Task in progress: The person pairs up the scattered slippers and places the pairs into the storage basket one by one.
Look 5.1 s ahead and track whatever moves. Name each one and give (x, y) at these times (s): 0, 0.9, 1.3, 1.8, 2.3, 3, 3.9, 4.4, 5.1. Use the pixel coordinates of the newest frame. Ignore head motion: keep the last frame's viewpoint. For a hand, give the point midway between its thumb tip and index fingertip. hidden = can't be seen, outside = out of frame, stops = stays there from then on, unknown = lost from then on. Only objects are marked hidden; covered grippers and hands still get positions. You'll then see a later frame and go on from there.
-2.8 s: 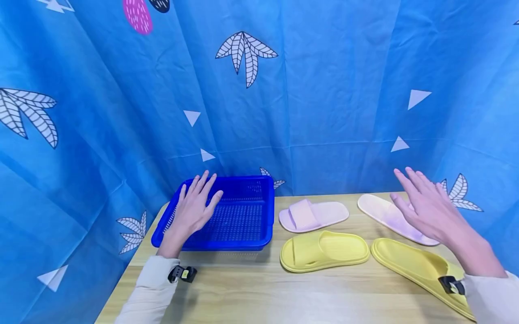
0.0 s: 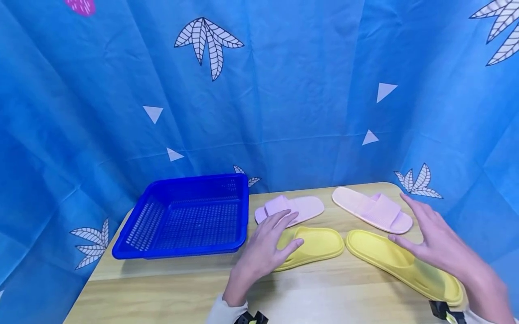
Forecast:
yellow slipper: (303, 247) (303, 247) (303, 247) (303, 247) (301, 246) (301, 247) (301, 242) (305, 235) (299, 223)
yellow slipper: (401, 262) (401, 262) (401, 262) (401, 262) (397, 261) (397, 262) (401, 253) (412, 242) (409, 222)
left hand: (297, 227) (299, 236) (299, 239) (298, 243) (296, 244) (293, 248) (295, 242) (298, 238) (290, 228)
right hand: (394, 215) (388, 230) (389, 239) (391, 250) (391, 260) (396, 263) (402, 253) (411, 243) (406, 223)

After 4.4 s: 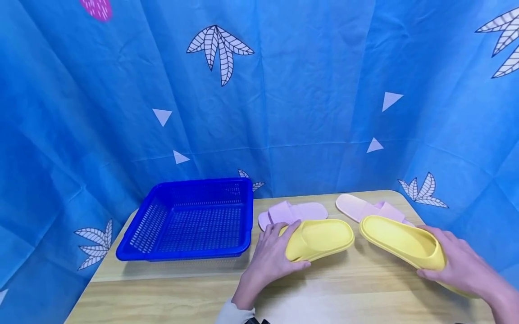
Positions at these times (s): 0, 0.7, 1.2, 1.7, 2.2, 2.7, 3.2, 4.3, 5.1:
yellow slipper: (309, 241) (304, 229) (291, 219) (277, 214) (275, 216) (277, 216) (279, 218) stops
yellow slipper: (418, 250) (415, 230) (410, 220) (402, 217) (402, 217) (393, 215) (384, 218) (366, 219) (360, 222)
left hand: (303, 243) (296, 233) (279, 223) (265, 218) (263, 219) (265, 220) (266, 220) stops
right hand: (417, 252) (412, 231) (407, 222) (402, 220) (401, 218) (396, 216) (387, 221) (375, 223) (374, 226)

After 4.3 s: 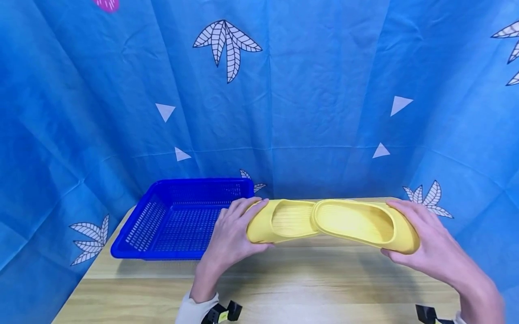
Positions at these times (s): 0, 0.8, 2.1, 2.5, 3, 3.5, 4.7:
yellow slipper: (281, 221) (283, 222) (283, 224) (285, 224) (284, 223) (285, 223) (290, 229)
yellow slipper: (373, 226) (366, 229) (358, 227) (355, 228) (350, 229) (350, 228) (340, 233)
left hand: (268, 225) (270, 226) (271, 226) (272, 227) (273, 227) (274, 227) (281, 232)
right hand: (382, 230) (381, 234) (374, 233) (371, 235) (367, 234) (366, 233) (355, 236)

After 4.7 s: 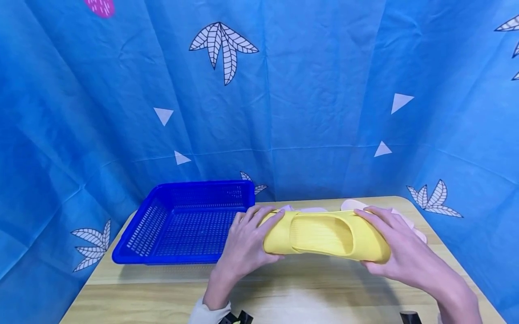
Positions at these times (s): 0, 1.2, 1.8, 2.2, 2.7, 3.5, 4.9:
yellow slipper: (341, 236) (336, 239) (334, 238) (331, 239) (328, 240) stops
left hand: (282, 236) (283, 239) (283, 238) (284, 239) (287, 239) (289, 238) (291, 241)
right hand: (357, 239) (349, 243) (347, 242) (340, 242) (336, 243) (328, 241) (332, 241)

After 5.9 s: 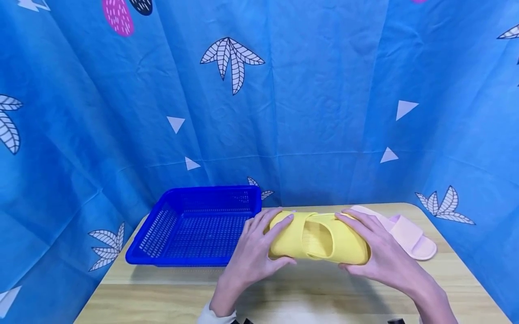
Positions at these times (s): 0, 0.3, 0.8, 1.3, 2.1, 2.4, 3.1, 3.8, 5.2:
yellow slipper: (298, 236) (297, 234) (299, 233) (300, 232) (300, 233) (299, 233) (299, 233) (300, 233) (283, 226)
yellow slipper: (330, 239) (332, 238) (333, 237) (334, 237) (332, 238) (332, 237) (332, 237) (332, 237) (314, 231)
left hand: (293, 241) (281, 239) (256, 235) (235, 238) (204, 244) (196, 245) (180, 249) (173, 256) (171, 253)
right hand: (337, 243) (338, 242) (341, 240) (342, 239) (341, 241) (341, 240) (341, 240) (340, 241) (323, 235)

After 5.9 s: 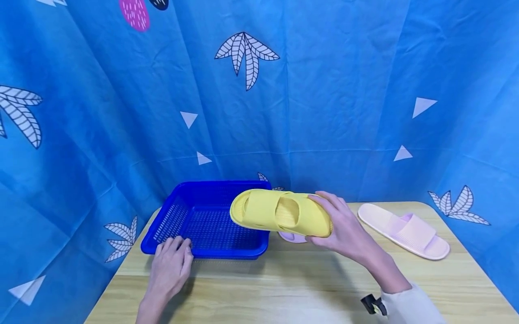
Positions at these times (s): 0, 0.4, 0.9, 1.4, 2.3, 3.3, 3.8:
yellow slipper: (267, 211) (252, 207) (234, 206) (220, 208) (202, 216) (199, 232) (201, 236)
yellow slipper: (296, 214) (279, 209) (258, 206) (240, 206) (220, 212) (217, 227) (222, 233)
right hand: (305, 219) (288, 214) (269, 208) (250, 206) (226, 210) (218, 225) (224, 236)

